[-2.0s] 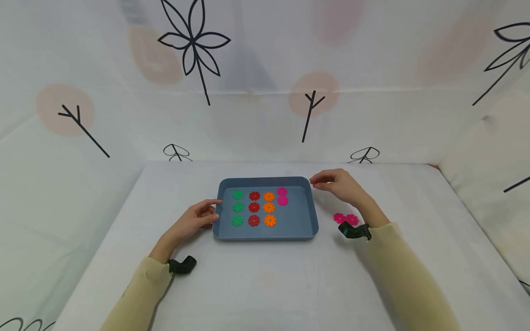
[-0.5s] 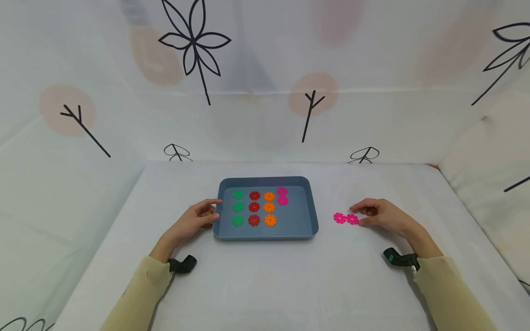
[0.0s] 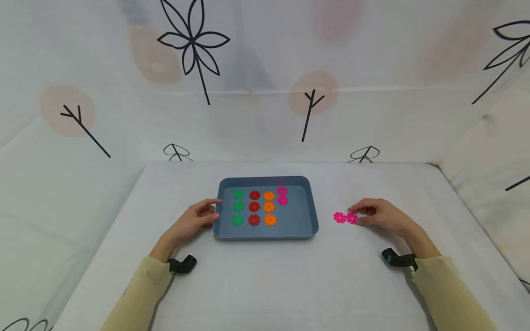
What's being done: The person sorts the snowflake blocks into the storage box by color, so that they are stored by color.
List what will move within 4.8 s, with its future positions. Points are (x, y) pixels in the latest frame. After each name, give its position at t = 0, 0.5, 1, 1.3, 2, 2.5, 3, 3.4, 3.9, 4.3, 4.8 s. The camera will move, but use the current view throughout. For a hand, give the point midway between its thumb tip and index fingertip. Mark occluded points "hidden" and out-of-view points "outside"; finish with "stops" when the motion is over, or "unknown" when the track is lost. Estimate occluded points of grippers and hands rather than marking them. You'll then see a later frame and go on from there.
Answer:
pink snowflake block: (352, 218) (353, 219) (354, 219) (354, 216) (331, 198) (307, 188) (285, 192) (282, 197) (283, 201) (283, 207) (283, 211)
right hand: (362, 218) (361, 220) (364, 217) (364, 212) (340, 195) (317, 185) (294, 188) (290, 193) (290, 198) (291, 202) (291, 205)

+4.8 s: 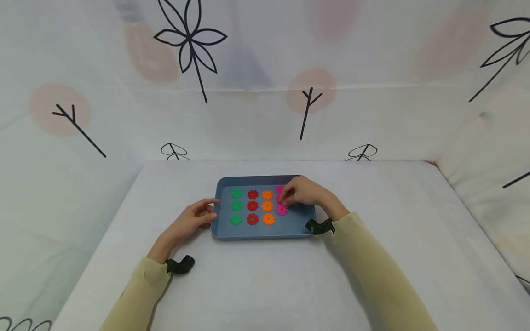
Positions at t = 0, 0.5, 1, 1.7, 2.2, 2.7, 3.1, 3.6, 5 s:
right hand: (289, 204) (288, 199) (313, 185) (351, 210) (349, 215) (348, 215) (348, 215) (350, 216) (353, 208)

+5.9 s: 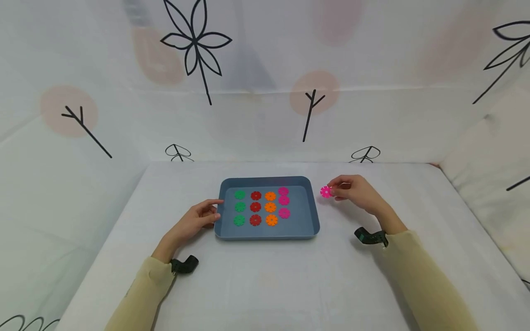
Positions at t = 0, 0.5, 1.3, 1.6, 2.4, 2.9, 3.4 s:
pink snowflake block: (326, 192) (308, 187) (287, 196) (286, 204) (287, 219) (288, 223) (288, 225)
right hand: (338, 190) (319, 186) (296, 193) (295, 200) (295, 215) (294, 218) (293, 214)

